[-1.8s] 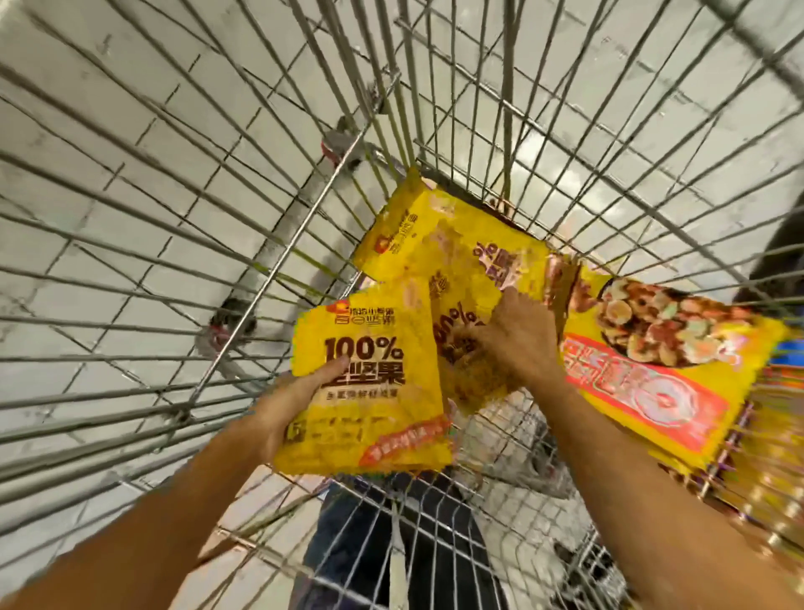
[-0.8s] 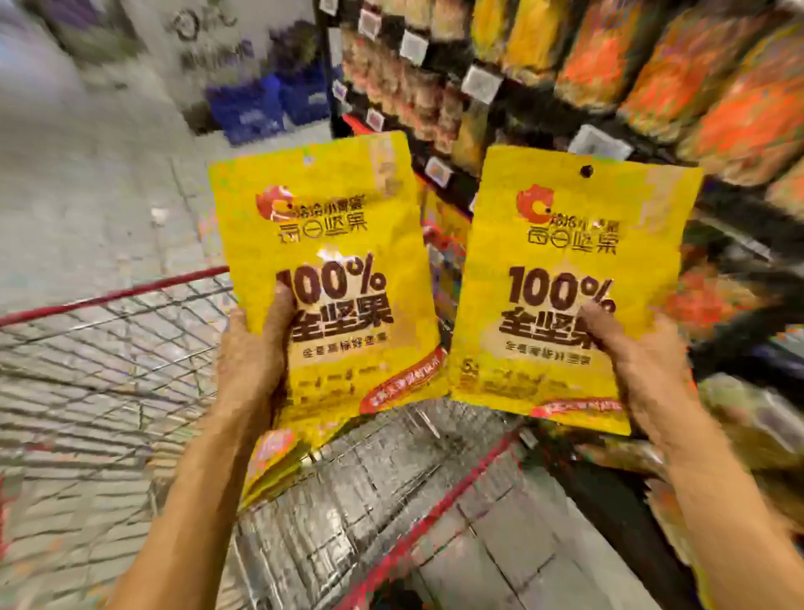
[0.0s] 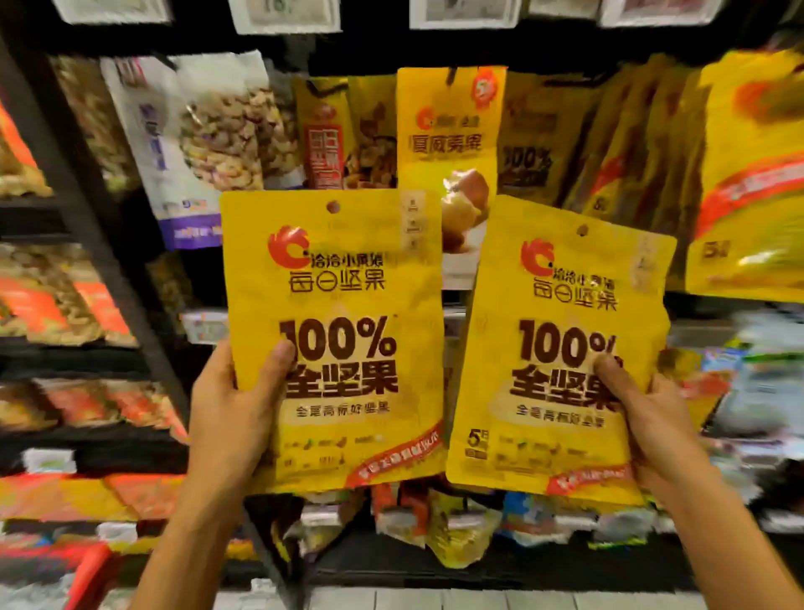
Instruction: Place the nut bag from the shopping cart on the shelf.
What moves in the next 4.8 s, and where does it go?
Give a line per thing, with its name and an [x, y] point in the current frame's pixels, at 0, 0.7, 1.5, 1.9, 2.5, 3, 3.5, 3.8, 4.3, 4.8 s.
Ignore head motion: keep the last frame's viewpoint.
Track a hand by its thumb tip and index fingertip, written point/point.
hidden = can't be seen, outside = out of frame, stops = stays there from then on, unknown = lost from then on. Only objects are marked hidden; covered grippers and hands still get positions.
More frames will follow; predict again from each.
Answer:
yellow 100% nut bag: [335, 340] [583, 205] [588, 195] [582, 190] [605, 183] [572, 209] [572, 197] [562, 188] hidden hidden
yellow 100% nut bag: [559, 352] [793, 255] [780, 230] [769, 235] [749, 240] [754, 213] [754, 219] [747, 219] [617, 205] [596, 200]
left hand: [284, 346]/[286, 337] [563, 185]/[544, 185] [577, 175]/[554, 178] [567, 170]/[553, 175] [588, 127]/[582, 135] [547, 137]/[553, 154] [539, 124]/[557, 146] [543, 135]/[536, 148] [558, 134]/[576, 151] [533, 134]/[550, 151]
right hand: [595, 367]/[592, 358] outside/[796, 263] outside/[772, 247] outside/[757, 252] [790, 242]/[744, 243] outside/[742, 232] outside/[746, 227] outside/[736, 226] [681, 174]/[629, 193] [649, 160]/[606, 184]

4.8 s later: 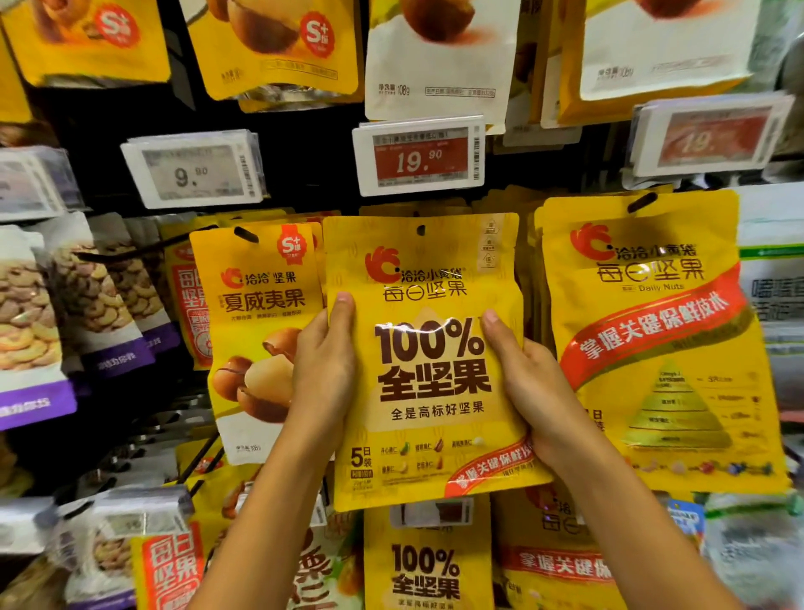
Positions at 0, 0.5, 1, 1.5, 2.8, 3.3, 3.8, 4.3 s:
yellow 100% nut bag: [433, 358] [421, 343] [427, 348] [418, 337] hidden hidden hidden hidden
left hand: [345, 291]/[377, 304] [338, 256]/[367, 288] [344, 263]/[370, 290] [351, 347]/[323, 308] unknown
right hand: [483, 313]/[450, 336] [484, 280]/[451, 307] [491, 238]/[460, 263] [473, 340]/[494, 308] unknown

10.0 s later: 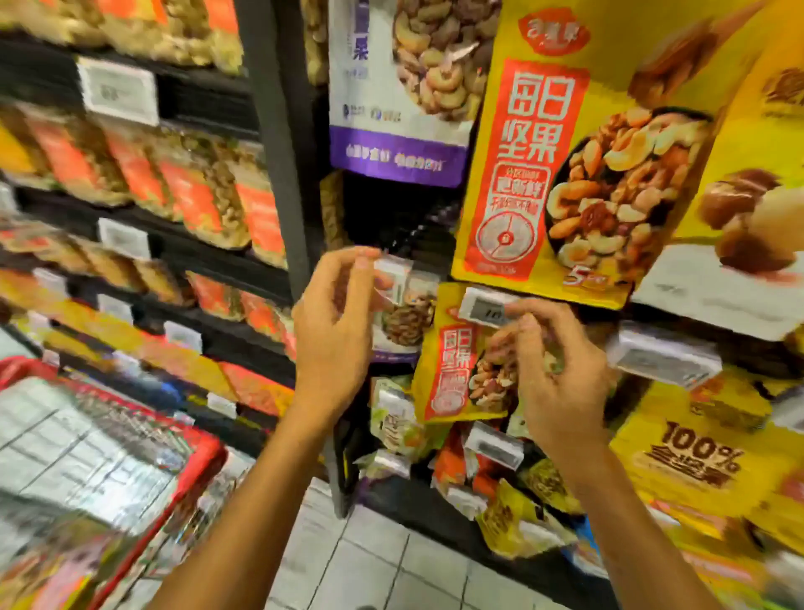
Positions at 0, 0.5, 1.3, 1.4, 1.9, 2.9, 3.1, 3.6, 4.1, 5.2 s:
yellow mixed-nut bag with red label: hidden outside outside outside outside outside outside outside outside [498, 202]
yellow mixed-nut bag with red label: hidden outside outside outside outside outside outside outside outside [795, 331]
left hand: [365, 260]/[383, 257] outside outside outside outside outside outside outside outside [494, 75]/[481, 102]
right hand: [520, 312]/[496, 310] outside outside outside outside/[49, 604] outside outside outside outside outside

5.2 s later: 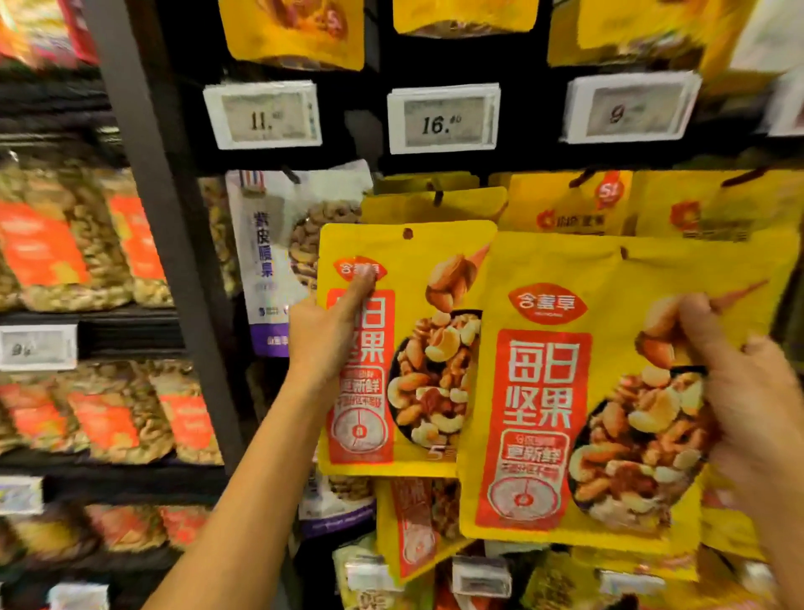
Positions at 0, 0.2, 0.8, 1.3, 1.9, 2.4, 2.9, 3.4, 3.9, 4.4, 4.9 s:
yellow mixed-nut bag with red label: [402, 350] [418, 334] [428, 310] [402, 304] [429, 188] hidden hidden hidden hidden hidden hidden
yellow mixed-nut bag with red label: [609, 392] [611, 381] [605, 346] [530, 349] [457, 320] [446, 309] [441, 288] [441, 301] stops
left hand: [372, 271]/[369, 286] [390, 254]/[385, 276] [407, 230]/[405, 255] [386, 240]/[367, 253] [383, 223]/[397, 248] [390, 264]/[356, 239] [441, 360]/[433, 310] [401, 358]/[400, 335] outside unknown
right hand: [695, 303]/[647, 328] [696, 287]/[654, 316] [682, 253]/[642, 289] [579, 248]/[547, 264] [491, 210]/[474, 236] [495, 253]/[512, 226] [461, 341]/[459, 302] [471, 354]/[461, 326] outside unknown

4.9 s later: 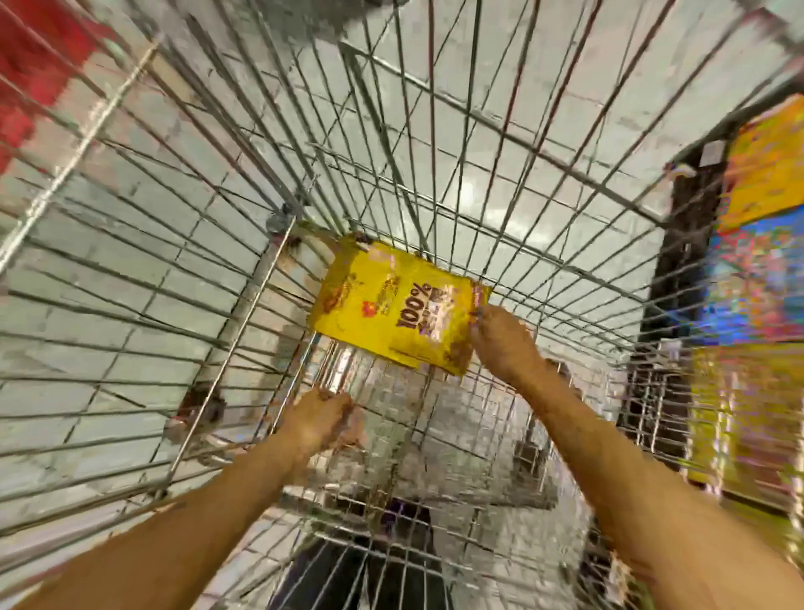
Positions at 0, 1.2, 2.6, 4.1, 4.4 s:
yellow 100% nut bag: [412, 306] [361, 438] hidden hidden hidden
yellow 100% nut bag: [334, 292] [347, 342] hidden hidden hidden
left hand: [342, 398]/[352, 412] [338, 415]/[330, 427] unknown
right hand: [467, 317]/[467, 318] [369, 326]/[370, 331] unknown

